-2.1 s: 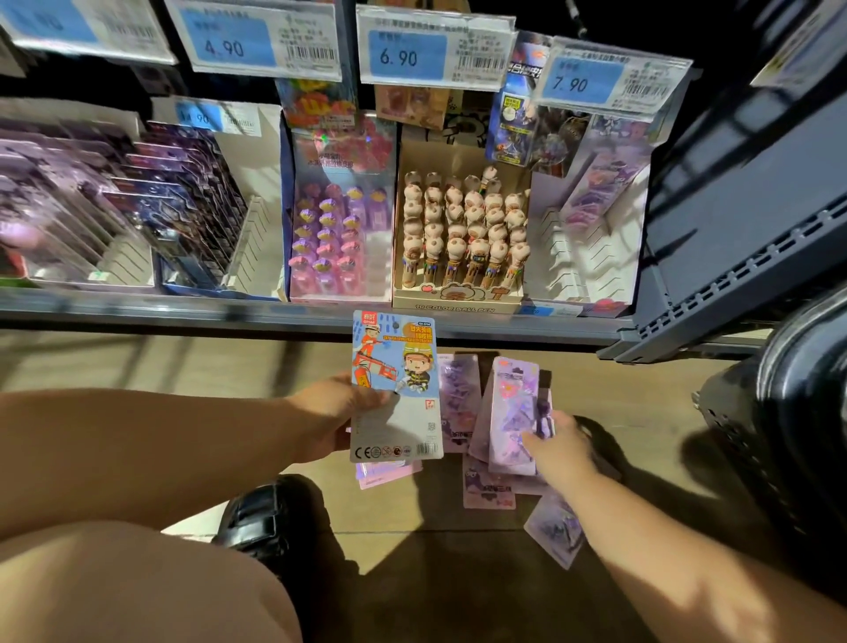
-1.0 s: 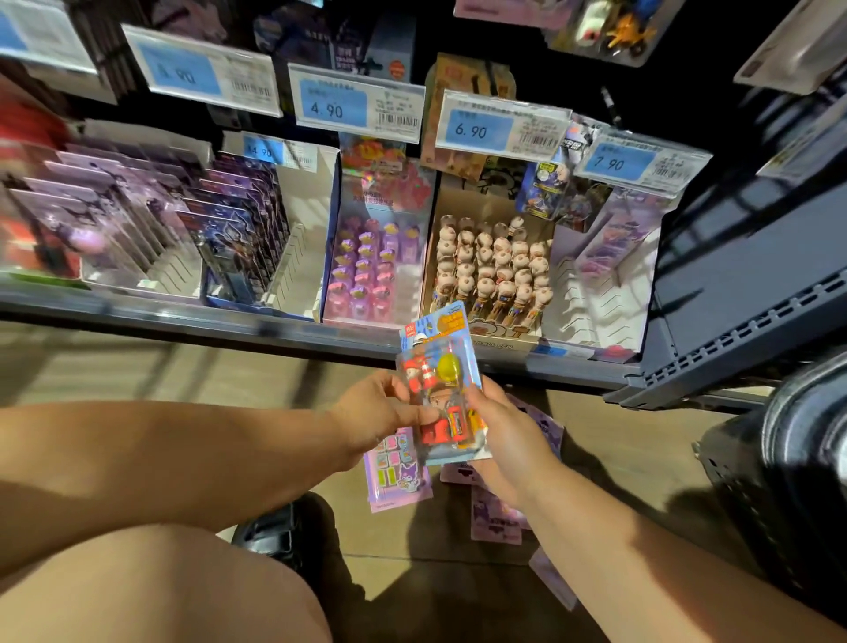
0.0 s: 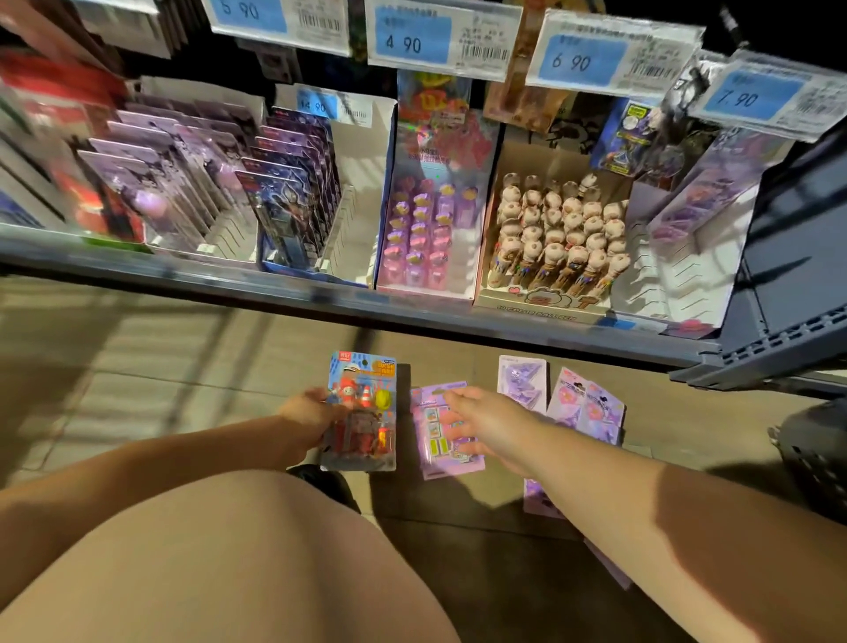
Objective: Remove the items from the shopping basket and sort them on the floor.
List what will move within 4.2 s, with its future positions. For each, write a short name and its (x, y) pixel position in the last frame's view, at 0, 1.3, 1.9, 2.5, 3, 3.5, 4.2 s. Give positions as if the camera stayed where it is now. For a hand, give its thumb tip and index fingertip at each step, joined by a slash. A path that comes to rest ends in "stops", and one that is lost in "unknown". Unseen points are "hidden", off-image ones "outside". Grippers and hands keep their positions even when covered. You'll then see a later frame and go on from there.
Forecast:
black shopping basket: (818, 464) outside outside outside outside outside outside
left hand: (353, 408)/(344, 407) outside outside outside outside outside outside
right hand: (446, 395)/(441, 396) outside outside outside outside outside outside

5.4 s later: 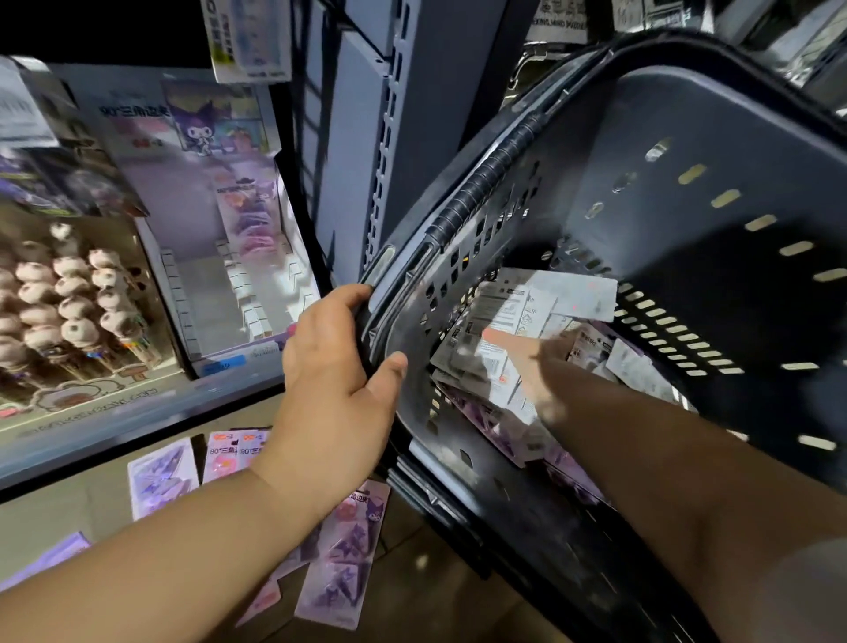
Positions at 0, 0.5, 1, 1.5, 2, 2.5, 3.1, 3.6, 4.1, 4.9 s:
black shopping basket: (615, 331) (612, 329) (600, 323) (598, 323) (606, 328) (660, 359) (829, 420) (32, 633) stops
bunch of white correction tape packs: hidden hidden (501, 320) (502, 317) (492, 344) (552, 374) (653, 440) (505, 377) outside outside
purple corner clip pack: hidden hidden (530, 270) (528, 265) (556, 287) (581, 276) (633, 212) (151, 228) outside outside
purple corner clip pack: hidden hidden hidden hidden (514, 387) (598, 404) (840, 572) (727, 560) hidden outside
left hand: (396, 346)/(368, 282) (401, 357)/(379, 285) (398, 354)/(374, 286) (398, 357)/(377, 287) (398, 356)/(374, 285) (420, 345)/(372, 286) (547, 293)/(503, 276) (110, 222)/(149, 192) outside outside

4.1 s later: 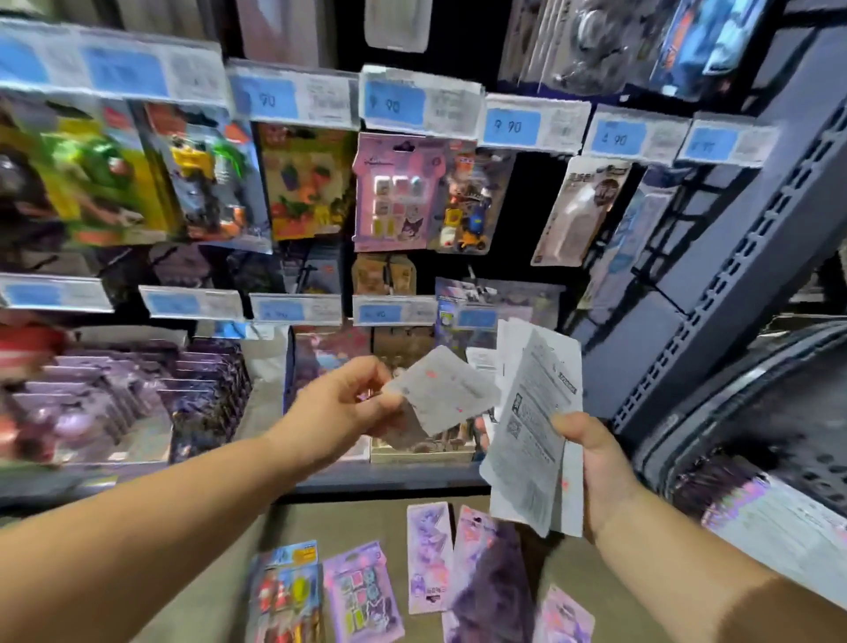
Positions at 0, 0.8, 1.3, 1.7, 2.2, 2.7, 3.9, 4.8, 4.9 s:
bunch of white correction tape packs: (532, 427) (408, 494) (425, 510) (400, 521) (372, 532) (339, 528) (319, 574) (336, 570) (336, 563)
purple corner clip pack: (437, 394) (349, 474) (377, 504) (356, 498) (348, 474) hidden (417, 531) hidden hidden
purple corner clip pack: (566, 457) (441, 500) (456, 524) (438, 524) (410, 514) (374, 499) (348, 555) (356, 546) (355, 542)
left hand: (395, 397)/(386, 401) (343, 478)/(315, 415) (378, 523)/(358, 466) (361, 473)/(397, 497) (379, 522)/(407, 503) (340, 528)/(374, 513) (322, 575)/(354, 558) (344, 562)/(366, 550) (346, 554)/(369, 546)
right hand: (566, 451)/(510, 419) (436, 516)/(405, 483) (446, 523)/(420, 494) (414, 522)/(401, 504) (387, 531)/(377, 511) (356, 525)/(350, 507) (405, 541)/(404, 539) (368, 516)/(358, 524) (364, 511)/(356, 511)

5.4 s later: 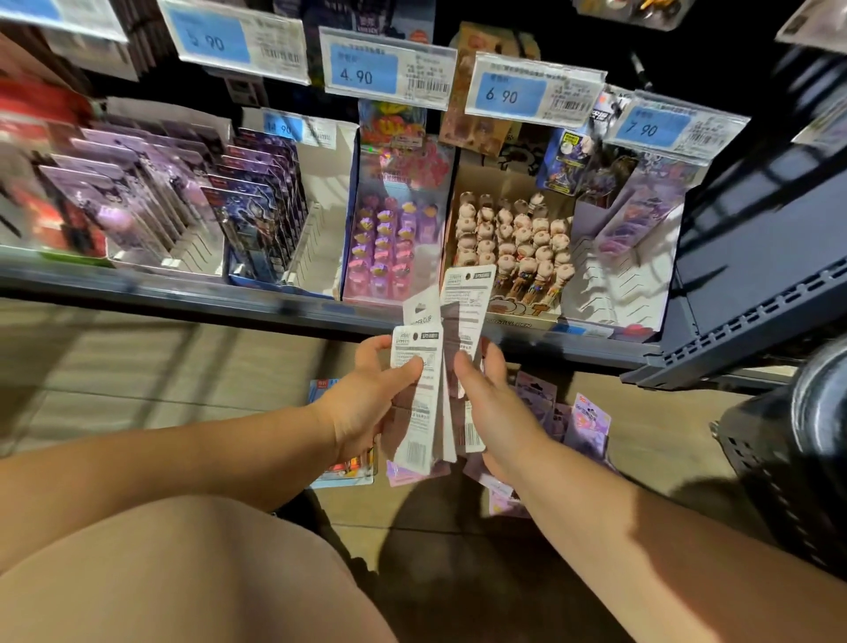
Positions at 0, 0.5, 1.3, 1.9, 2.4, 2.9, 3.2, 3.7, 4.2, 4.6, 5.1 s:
bunch of white correction tape packs: (430, 387) (413, 390) (399, 381) (411, 400) (436, 395) (441, 409) (437, 399) (481, 385) (476, 372) (458, 362) (435, 394)
purple corner clip pack: (437, 378) (416, 382) (412, 434) (389, 449) (373, 408) (378, 375) (378, 350) (355, 319) (428, 333) (422, 299) (452, 341)
left hand: (425, 360)/(409, 345) (401, 316)/(448, 366) (395, 373)/(422, 366) (406, 397)/(438, 385) (399, 381)/(424, 373) (396, 332)/(414, 333) (385, 312)/(413, 319) (342, 285)/(356, 292) (426, 336)/(403, 283) (446, 304)/(464, 324) (458, 422)/(477, 401)
right hand: (452, 347)/(456, 324) (441, 353)/(444, 323) (410, 371)/(424, 333) (420, 368)/(413, 361) (429, 367)/(418, 372) (430, 391)/(412, 388) (438, 384)/(424, 375) (486, 365)/(475, 355) (472, 349)/(466, 350) (454, 325)/(457, 320) (457, 328)/(445, 361)

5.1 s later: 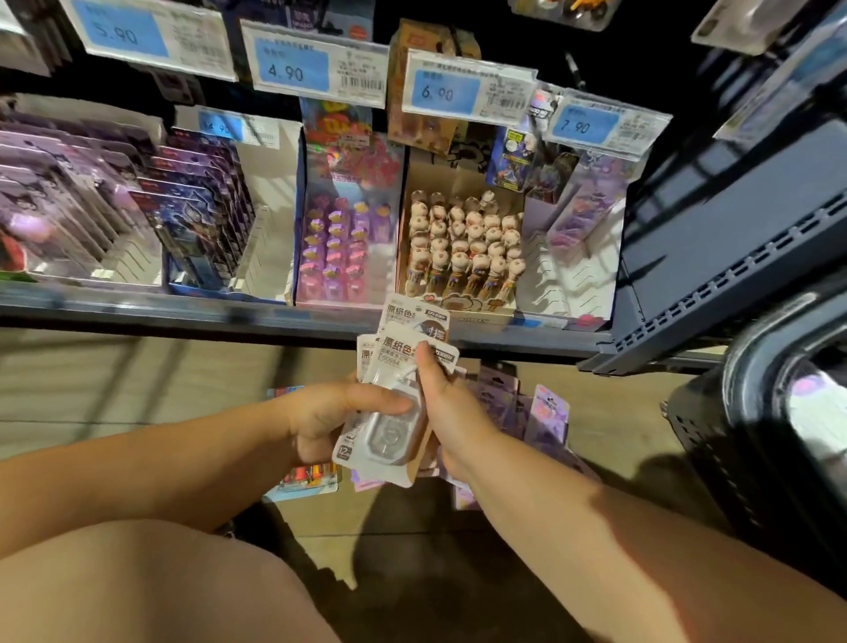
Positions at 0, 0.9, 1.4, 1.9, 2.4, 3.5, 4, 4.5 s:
black shopping basket: (774, 424) (774, 424) (774, 424) (774, 424) (774, 424) outside outside outside
bunch of white correction tape packs: (394, 398) (406, 385) (353, 378) (234, 414) (209, 429) hidden hidden hidden
purple corner clip pack: (411, 344) (459, 403) (509, 426) hidden hidden hidden hidden hidden
left hand: (415, 426)/(437, 402) (412, 418)/(429, 397) (360, 412)/(373, 391) (246, 430)/(253, 421) (250, 416)/(225, 410) (798, 355)/(747, 314) (798, 360)/(779, 330) (791, 352)/(743, 317)
right hand: (414, 330)/(407, 364) (502, 364)/(457, 374) (535, 381)/(517, 399) (438, 355)/(430, 381) (420, 341)/(400, 364) outside outside (830, 499)/outside

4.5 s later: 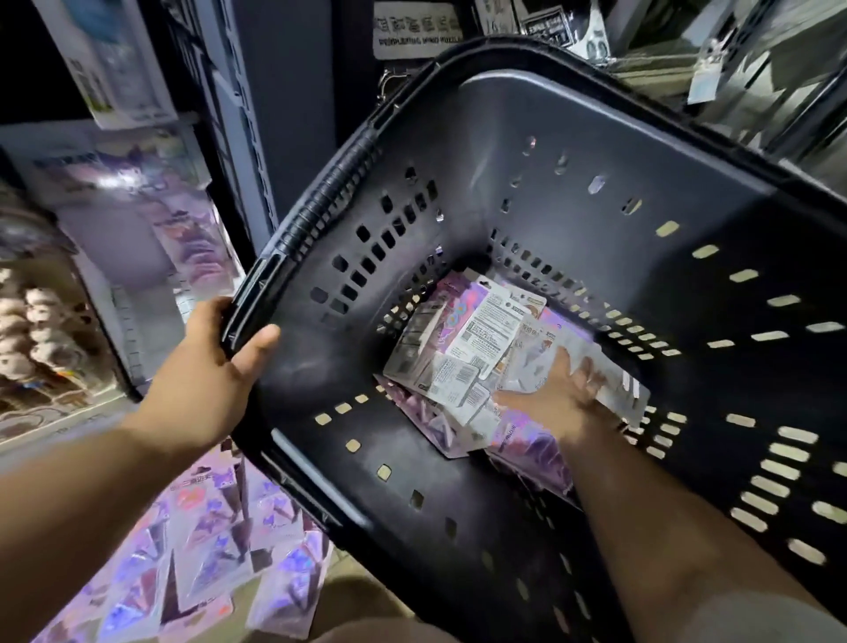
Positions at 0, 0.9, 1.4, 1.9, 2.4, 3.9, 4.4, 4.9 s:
black shopping basket: (536, 338) (598, 348) (615, 349) (570, 359) (598, 395) (640, 381) stops
pair of purple corner clip packs: hidden (573, 358) (571, 367) (558, 395) (433, 395) (371, 459) (335, 453) (138, 416)
white correction tape pack: hidden (588, 335) (583, 336) (546, 314) (490, 281) (396, 261) (361, 218) (128, 163)
left hand: (273, 324)/(244, 301) (305, 325)/(258, 314) (308, 333)/(278, 316) (295, 339)/(271, 322) (276, 369)/(254, 323) (365, 341)/(342, 362) (371, 310)/(333, 295) (151, 312)/(152, 292)
right hand: (488, 396)/(560, 346) (576, 375)/(606, 358) (582, 371)/(597, 355) (543, 355)/(559, 345) (452, 368)/(431, 339) (357, 356)/(354, 339) unknown

